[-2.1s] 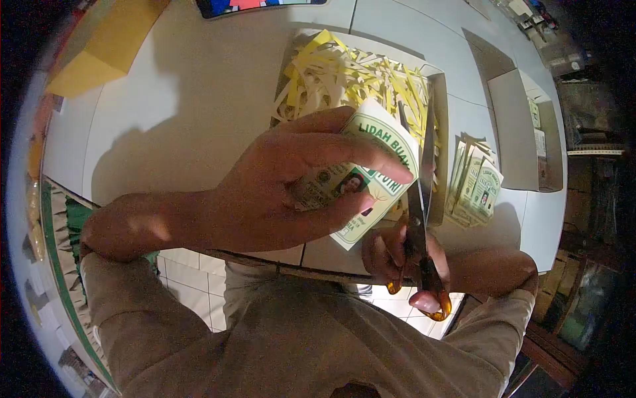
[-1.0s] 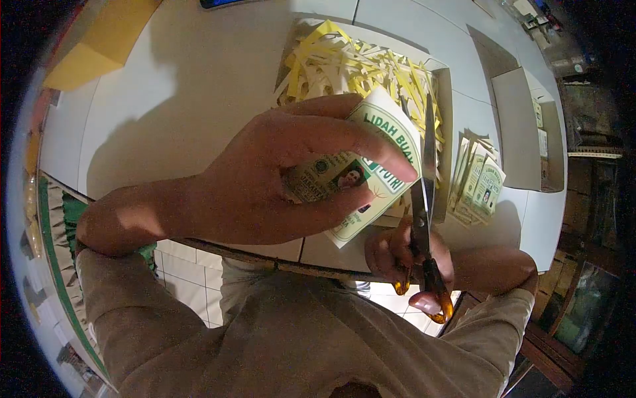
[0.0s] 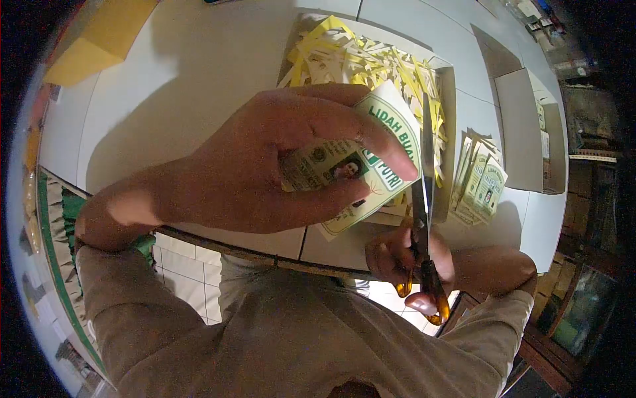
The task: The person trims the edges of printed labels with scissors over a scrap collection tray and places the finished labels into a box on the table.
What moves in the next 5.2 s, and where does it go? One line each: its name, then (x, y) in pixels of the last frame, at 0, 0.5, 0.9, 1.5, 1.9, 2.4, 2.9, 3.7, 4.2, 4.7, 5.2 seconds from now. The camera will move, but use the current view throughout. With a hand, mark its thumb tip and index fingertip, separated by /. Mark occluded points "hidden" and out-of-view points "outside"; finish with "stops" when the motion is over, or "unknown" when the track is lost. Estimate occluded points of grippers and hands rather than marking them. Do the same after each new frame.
green and cream printed label stack: (356, 161) (359, 180) (358, 181) (354, 190) (350, 189) (348, 197) (341, 198) (335, 196) (366, 165) (375, 169) (372, 169)
scissors with amber handles: (420, 225) (421, 229) (420, 228) (419, 230) (417, 230) (414, 230) (411, 229) (406, 228) (426, 220) stops
left hand: (365, 192)/(395, 170) (365, 213)/(389, 193) (368, 214)/(392, 193) (369, 224)/(385, 204) (365, 222)/(382, 206) (361, 231)/(378, 214) (356, 232)/(375, 219) (336, 218)/(364, 213) (358, 193)/(382, 142) (382, 190)/(405, 123) (373, 184)/(403, 116)
right hand: (392, 310)/(394, 255) (397, 312)/(394, 255) (397, 316)/(400, 271) (394, 313)/(402, 272) (396, 314)/(394, 274) (399, 313)/(404, 276) (389, 309)/(395, 274) (393, 311)/(397, 271) (405, 304)/(401, 259) (404, 306)/(420, 220) (403, 305)/(410, 261)

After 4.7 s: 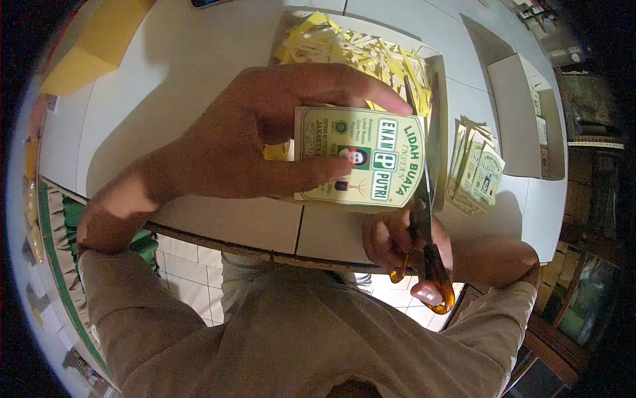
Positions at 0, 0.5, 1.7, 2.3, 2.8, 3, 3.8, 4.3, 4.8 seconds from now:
green and cream printed label stack: (360, 157) (356, 156) (346, 167) (342, 168) (337, 161) (347, 151) (341, 88) (336, 106) (339, 131)
scissors with amber handles: (422, 209) (420, 209) (414, 213) (410, 214) (406, 197) (411, 202) (417, 201) (410, 209) (414, 209)
left hand: (366, 178)/(389, 109) (357, 171)/(386, 103) (344, 186)/(384, 128) (339, 187)/(381, 136) (335, 183)/(374, 128) (343, 162)/(365, 104) (348, 100)/(347, 57) (347, 124)/(320, 58) (351, 150)/(329, 75)
right hand: (401, 299)/(412, 208) (400, 298)/(406, 252) (393, 301)/(394, 254) (397, 299)/(392, 252) (397, 282)/(377, 226) (396, 285)/(385, 226) (394, 286)/(390, 224) (390, 300)/(384, 242) (399, 308)/(386, 245)

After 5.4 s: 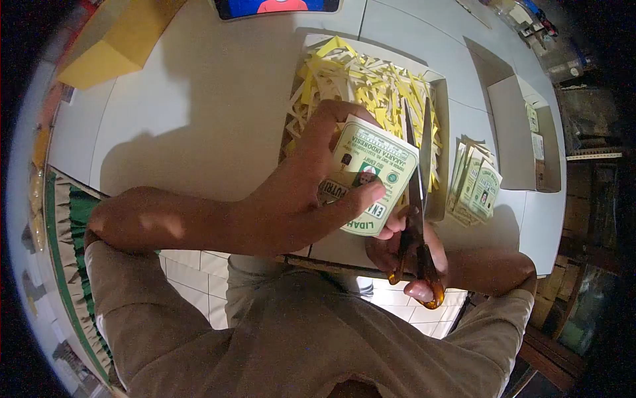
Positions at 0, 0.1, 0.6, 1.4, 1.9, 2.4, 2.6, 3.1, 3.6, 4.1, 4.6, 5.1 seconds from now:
green and cream printed label stack: (368, 176) (367, 175) (375, 184) (380, 191) (380, 194) (379, 195) (379, 194) (373, 191) (363, 187) (365, 191) (362, 186) (361, 171)
scissors with amber handles: (416, 215) (416, 214) (418, 214) (422, 215) (421, 217) (421, 219) stops
left hand: (376, 192)/(364, 127) (379, 188)/(363, 125) (380, 202)/(372, 136) (385, 209)/(380, 153) (382, 212)/(375, 150) (376, 219)/(376, 147) (382, 211)/(376, 157) (368, 214)/(380, 147) (359, 213)/(376, 142) (356, 218)/(380, 157) (352, 207)/(375, 141) (360, 191)/(364, 112)
right hand: (402, 298)/(392, 219) (398, 297)/(395, 216) (404, 296)/(392, 214) (415, 300)/(387, 240) (414, 300)/(396, 248) (406, 299)/(388, 249) (407, 300)/(390, 251) (399, 306)/(381, 259) (395, 309)/(390, 262) (398, 310)/(392, 262) (408, 315)/(404, 265) (406, 312)/(405, 262)

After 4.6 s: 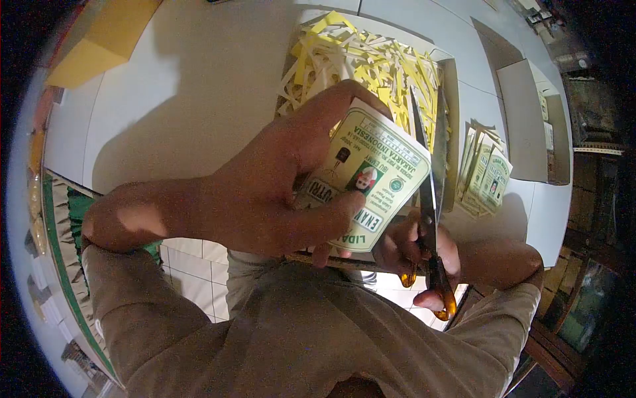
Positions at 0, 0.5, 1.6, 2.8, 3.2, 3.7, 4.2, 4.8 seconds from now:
green and cream printed label stack: (364, 178) (363, 162) (383, 149) (378, 142) (378, 144) (375, 142) (375, 141) (379, 162)
left hand: (353, 203)/(379, 126) (362, 186)/(366, 92) (369, 170)/(378, 71) (374, 159)/(382, 62) (373, 161)/(385, 74) (384, 159)/(393, 69) (374, 175)/(391, 73) (362, 193)/(400, 98)
right hand: (412, 317)/(410, 263) (410, 314)/(410, 260) (415, 306)/(410, 253) (417, 314)/(417, 261) (409, 312)/(412, 260) (414, 313)/(414, 261) (400, 305)/(413, 263) (415, 316)/(412, 266)

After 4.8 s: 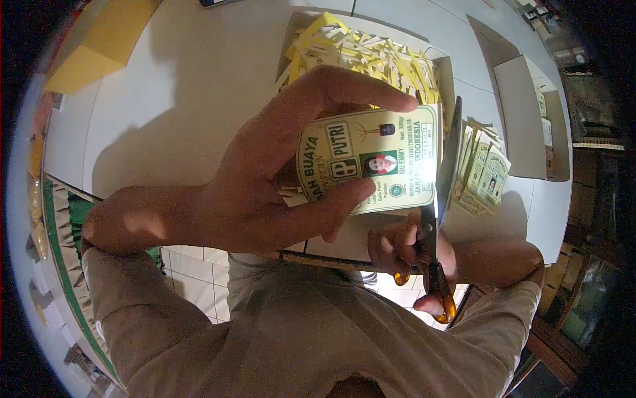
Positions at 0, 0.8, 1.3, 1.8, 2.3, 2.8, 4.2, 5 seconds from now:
green and cream printed label stack: (370, 161) (371, 171) (371, 171) (372, 181) (371, 181) (373, 193) (374, 203) (372, 198)
left hand: (355, 192)/(389, 97) (356, 194)/(393, 102) (356, 190)/(401, 102) (360, 206)/(404, 119) (357, 204)/(401, 123) (360, 208)/(412, 136) (366, 228)/(406, 156) (362, 228)/(403, 152)
right hand: (412, 317)/(409, 266) (410, 316)/(407, 267) (404, 317)/(403, 267) (411, 315)/(407, 265) (408, 316)/(411, 267) (406, 315)/(394, 255) (405, 310)/(373, 227) (404, 308)/(378, 224)

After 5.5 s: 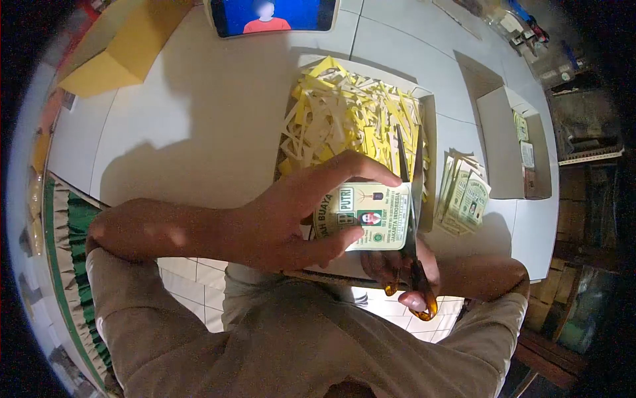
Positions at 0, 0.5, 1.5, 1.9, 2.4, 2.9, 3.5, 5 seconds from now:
green and cream printed label stack: (362, 217) (363, 215) (358, 210) (355, 206) (354, 200) (350, 195) (348, 180) (382, 123)
scissors with amber handles: (412, 237) (412, 236) (410, 236) (409, 236) (408, 236) (406, 236) (406, 236) (393, 234)
left hand: (354, 237)/(392, 186) (361, 235)/(392, 185) (359, 227)/(387, 182) (360, 225)/(384, 180) (361, 226)/(385, 179) (356, 234)/(385, 171) (357, 204)/(369, 121) (378, 106)/(364, 65)
right hand: (400, 309)/(398, 267) (402, 304)/(372, 231) (397, 311)/(391, 268) (401, 313)/(393, 267) (395, 312)/(389, 267) (395, 314)/(391, 268) (394, 312)/(390, 266) (381, 303)/(374, 259)

